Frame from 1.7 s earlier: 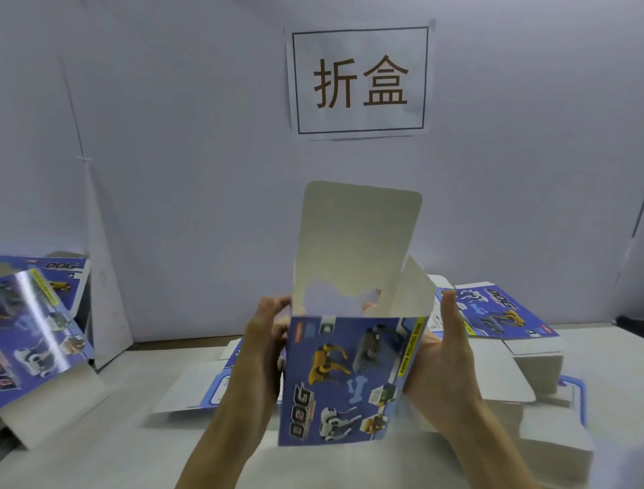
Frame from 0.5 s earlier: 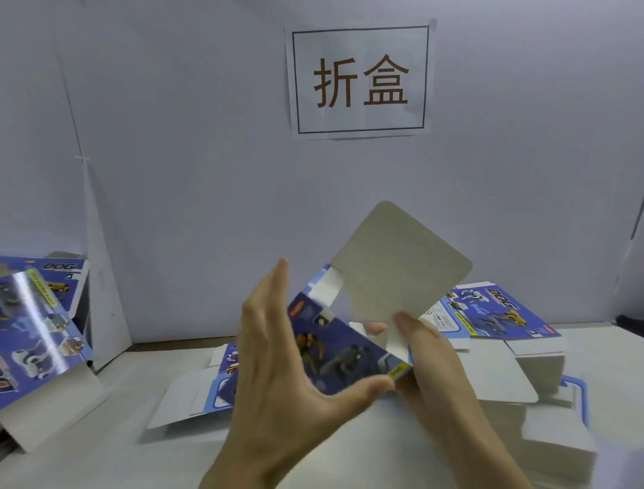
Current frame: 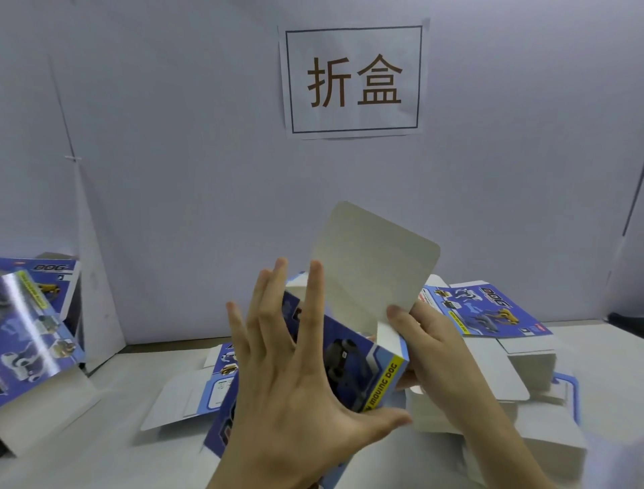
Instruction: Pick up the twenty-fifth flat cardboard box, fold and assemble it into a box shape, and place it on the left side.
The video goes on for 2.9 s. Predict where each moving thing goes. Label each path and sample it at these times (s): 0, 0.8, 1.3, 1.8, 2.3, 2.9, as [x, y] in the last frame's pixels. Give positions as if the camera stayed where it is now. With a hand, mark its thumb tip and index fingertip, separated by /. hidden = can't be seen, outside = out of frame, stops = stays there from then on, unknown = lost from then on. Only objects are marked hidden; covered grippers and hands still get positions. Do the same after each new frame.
blue robot dog cardboard box: [340, 358] [325, 375] [315, 375] [320, 371] [324, 370] [315, 366]
left hand: [417, 423]/[318, 258] [368, 419]/[341, 317] [378, 428]/[365, 328] [375, 422]/[360, 342] [381, 419]/[351, 334] [375, 398]/[338, 300]
right hand: [387, 307]/[372, 319] [347, 335]/[330, 304] [356, 341]/[338, 289] [375, 316]/[353, 293] [394, 319]/[370, 287] [342, 345]/[315, 306]

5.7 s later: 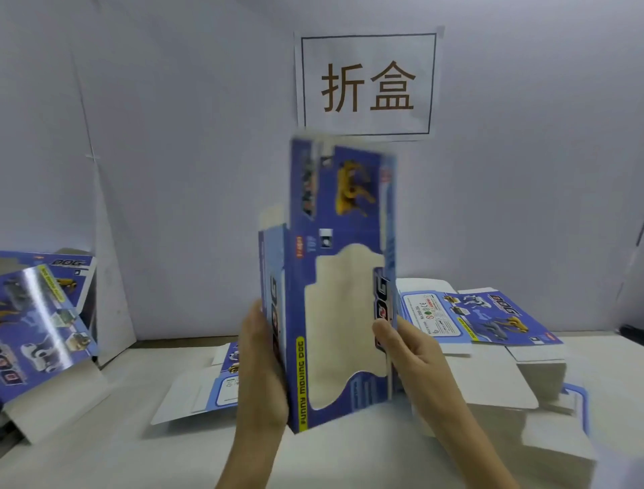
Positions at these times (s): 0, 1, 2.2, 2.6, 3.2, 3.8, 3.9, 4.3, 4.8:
blue robot dog cardboard box: [332, 297] [359, 309] [351, 340] [338, 325] [314, 336] [280, 286] [258, 287] [260, 291] [272, 264]
left hand: [260, 311]/[289, 310] [313, 341]/[299, 291] [281, 312]/[296, 313] [241, 304]/[274, 296] [253, 319]/[265, 312] [301, 315]/[187, 307] [243, 299]/[169, 308] [242, 301]/[201, 297] [295, 340]/[250, 286]
right hand: [370, 319]/[360, 332] [416, 303]/[387, 301] [428, 308]/[408, 312] [401, 293]/[394, 331] [447, 286]/[396, 284] [400, 319]/[392, 337] [397, 307]/[375, 316] [380, 318]/[370, 310] [372, 321]/[361, 317]

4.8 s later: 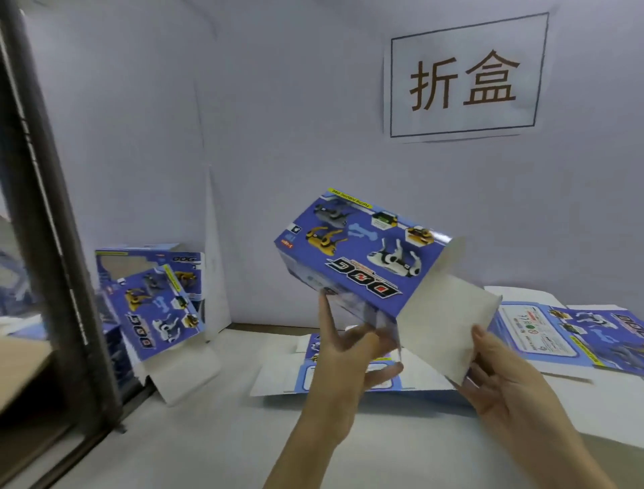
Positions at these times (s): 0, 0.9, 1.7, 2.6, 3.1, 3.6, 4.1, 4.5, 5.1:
blue robot dog cardboard box: [377, 368] [363, 366] [386, 332] [443, 345] [435, 357] [423, 353] [395, 310] [426, 320] [437, 355]
left hand: [394, 338]/[346, 282] [340, 360]/[331, 335] [320, 284]/[329, 281] [416, 313]/[391, 287] [395, 344]/[369, 318] [386, 338]/[356, 313] [466, 336]/[406, 282] [366, 312]/[366, 286] [380, 311]/[427, 310]
right hand: [470, 328]/[457, 322] [387, 389]/[376, 394] [479, 318]/[474, 297] [474, 331]/[458, 329] [486, 335]/[464, 326] [487, 336]/[460, 333] [409, 376]/[408, 305] [498, 328]/[517, 270] [523, 310]/[462, 295]

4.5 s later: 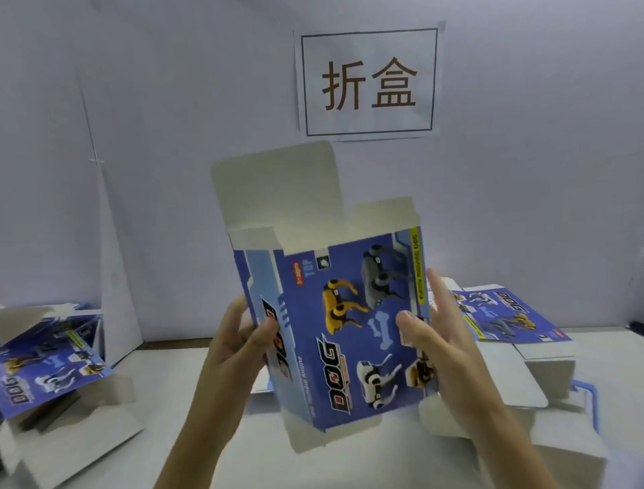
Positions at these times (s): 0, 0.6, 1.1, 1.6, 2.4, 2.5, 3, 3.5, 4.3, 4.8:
blue robot dog cardboard box: [337, 318] [345, 352] [340, 339] [340, 343] [326, 353] [327, 352] [325, 358] [326, 358] [352, 390] [357, 399]
left hand: [272, 318]/[275, 289] [277, 317]/[328, 310] [306, 357]/[311, 307] [410, 415]/[322, 278] [365, 413]/[325, 286] [368, 417]/[329, 287] [378, 421]/[347, 294] [385, 430]/[359, 295] [347, 359]/[312, 274] [325, 338]/[303, 303]
right hand: [393, 320]/[412, 262] [412, 301]/[366, 290] [386, 365]/[359, 308] [385, 326]/[377, 325] [364, 335]/[350, 312] [378, 324]/[358, 307] [373, 338]/[370, 293] [375, 338]/[367, 287] [402, 320]/[381, 297] [403, 314]/[384, 302]

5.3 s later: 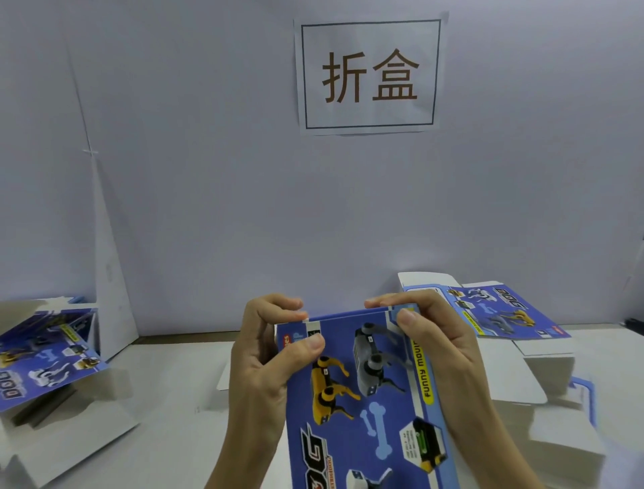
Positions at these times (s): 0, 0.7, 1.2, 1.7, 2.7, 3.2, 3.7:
blue robot dog cardboard box: [362, 398] [351, 394] [290, 355] [322, 346] [335, 335] [279, 281] [266, 280]
left hand: [312, 339]/[302, 327] [304, 337]/[296, 302] [222, 310]/[230, 306] [270, 284]/[282, 306] [267, 299]/[322, 322] [309, 315]/[204, 286] [254, 305]/[224, 275]
right hand: [400, 311]/[383, 306] [397, 325]/[380, 305] [381, 315]/[354, 301] [380, 324]/[363, 319] [404, 311]/[390, 306] [407, 319]/[402, 343] [416, 295]/[391, 290]

